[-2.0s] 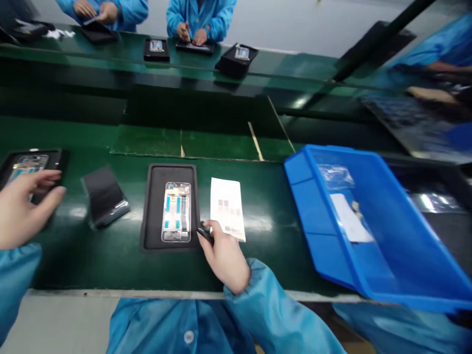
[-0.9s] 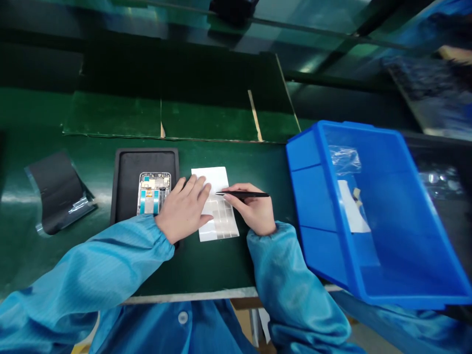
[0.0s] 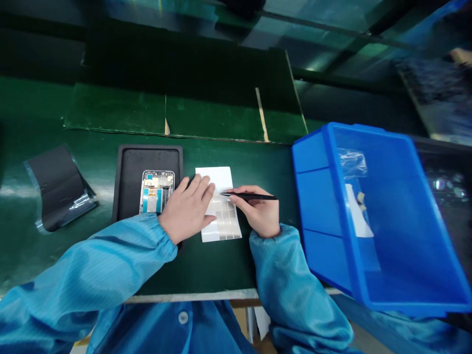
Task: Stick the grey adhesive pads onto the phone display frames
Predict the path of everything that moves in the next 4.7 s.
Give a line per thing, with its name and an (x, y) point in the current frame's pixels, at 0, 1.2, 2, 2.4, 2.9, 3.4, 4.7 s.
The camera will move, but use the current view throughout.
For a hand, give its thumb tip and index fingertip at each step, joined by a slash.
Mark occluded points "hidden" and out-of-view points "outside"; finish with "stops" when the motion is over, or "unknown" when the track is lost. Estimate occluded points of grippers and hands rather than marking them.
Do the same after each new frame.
black tweezers: (251, 197) (257, 195) (215, 218) (207, 214) (188, 190) (185, 193) (185, 193)
small grey adhesive pad: hidden (223, 197) (166, 223) (166, 219) (156, 194) stops
left hand: (214, 214)/(214, 184) (214, 213)/(214, 182) (164, 221)/(161, 224) (147, 211)/(146, 211) (140, 210)/(135, 221) (146, 218)/(143, 218) (147, 218)/(144, 216)
right hand: (229, 197)/(233, 191) (237, 196)/(244, 191) (188, 221)/(197, 213) (182, 214)/(191, 209) (163, 192)/(172, 190) stops

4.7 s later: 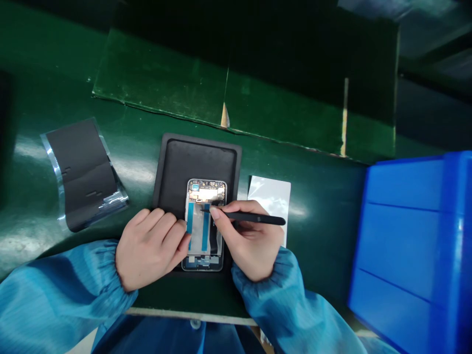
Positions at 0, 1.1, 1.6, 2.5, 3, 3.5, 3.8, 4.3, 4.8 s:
black tweezers: (248, 217) (247, 217) (247, 218) (247, 219) (250, 221) (257, 216) (258, 214) (257, 215) (254, 212)
left hand: (186, 234)/(181, 228) (187, 232)/(181, 228) (187, 233)/(181, 228) (190, 234)/(194, 207) (190, 234)/(195, 206) (188, 233)/(200, 204) (188, 235)/(200, 208) (189, 235)/(198, 216) (184, 231)/(193, 208)
right hand: (214, 210)/(222, 210) (214, 212)/(222, 211) (213, 212)/(222, 211) (214, 211)/(221, 210) (213, 214)/(224, 212) (221, 207)/(235, 206) (223, 205)/(236, 205) (223, 207)/(232, 204) (224, 207)/(231, 204)

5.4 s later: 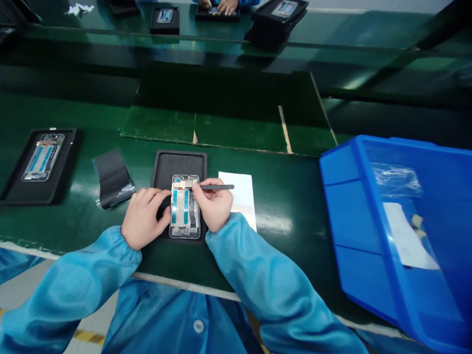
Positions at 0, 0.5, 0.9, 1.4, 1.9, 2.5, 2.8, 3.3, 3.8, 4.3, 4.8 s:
black tweezers: (212, 187) (212, 188) (213, 186) (212, 187) (213, 187) (213, 186) (214, 186) (230, 179) (223, 177) (269, 179) (286, 178)
black tray with phone frame: (179, 194) (179, 194) (179, 194) (179, 194) (179, 194) (179, 194) (178, 195) (178, 194) (108, 182) (39, 170) (39, 170)
left hand: (169, 207)/(173, 193) (178, 208)/(181, 198) (178, 209)/(178, 200) (177, 207)/(181, 192) (173, 206)/(175, 194) (171, 208)/(176, 187) (155, 212)/(146, 203) (145, 201)/(139, 194) unknown
right hand: (194, 184)/(201, 185) (194, 184)/(200, 185) (194, 184)/(200, 185) (193, 184)/(200, 185) (193, 184)/(200, 185) (193, 184)/(200, 185) (195, 183)/(201, 185) (215, 172)/(221, 174) (204, 174)/(209, 173) (258, 173)/(254, 169) (270, 170)/(268, 170)

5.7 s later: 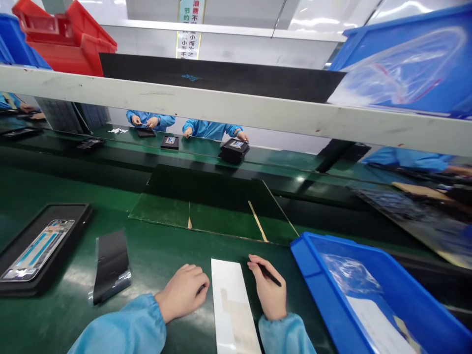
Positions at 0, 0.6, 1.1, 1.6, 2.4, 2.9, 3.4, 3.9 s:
black tweezers: (267, 273) (267, 273) (272, 273) (273, 275) (273, 274) (271, 271) (247, 211) (245, 214)
left hand: (202, 286)/(205, 290) (202, 286)/(205, 290) (202, 285)/(204, 290) (202, 285)/(204, 290) (202, 286)/(205, 290) (206, 275)/(209, 272) (189, 189)/(191, 195) (169, 185)/(169, 188)
right hand: (251, 260)/(251, 260) (251, 260)/(252, 260) (259, 257)/(253, 255) (259, 257)/(253, 256) (261, 257)/(253, 257) (259, 249)/(249, 254) (236, 209)/(234, 209) (234, 209)/(232, 209)

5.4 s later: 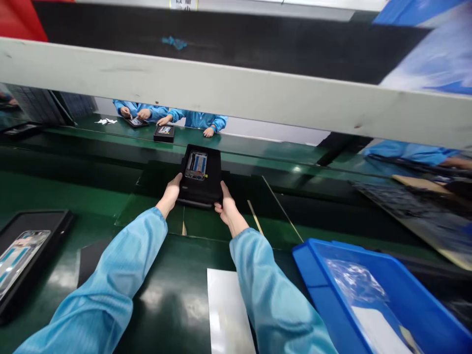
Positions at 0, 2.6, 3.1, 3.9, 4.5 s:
black tweezers: hidden hidden (209, 238) (221, 223) outside
stack of black trays: (201, 177) (189, 209) (182, 226) (182, 231) (182, 214)
black tray with yellow-tabbed phone frame: hidden hidden hidden (186, 205) outside
left hand: (180, 174)/(185, 180) (150, 183)/(154, 190) (143, 209)/(149, 216) (160, 213)/(160, 213) outside

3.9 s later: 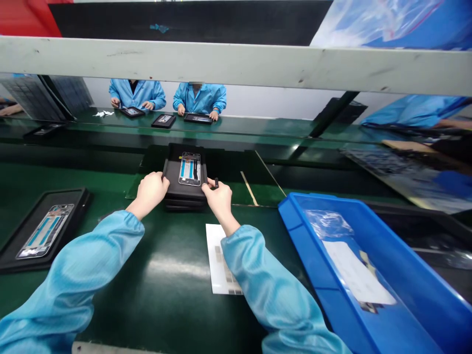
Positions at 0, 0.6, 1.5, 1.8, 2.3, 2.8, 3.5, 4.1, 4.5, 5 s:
black tweezers: (216, 184) (259, 266) (259, 248) (243, 249) (239, 248) stops
stack of black trays: (184, 195) (184, 183) stops
black tray with yellow-tabbed phone frame: (185, 171) (175, 285) (179, 274) stops
left hand: (165, 180)/(165, 181) (143, 304)/(139, 291) (216, 261)/(217, 238) (216, 267)/(217, 237) (216, 268)/(216, 238) (216, 269)/(216, 238) (218, 270)/(216, 237) (218, 270)/(216, 237) stops
right hand: (205, 184)/(203, 182) (254, 249)/(243, 260) (246, 246)/(247, 245) (229, 249)/(231, 246) stops

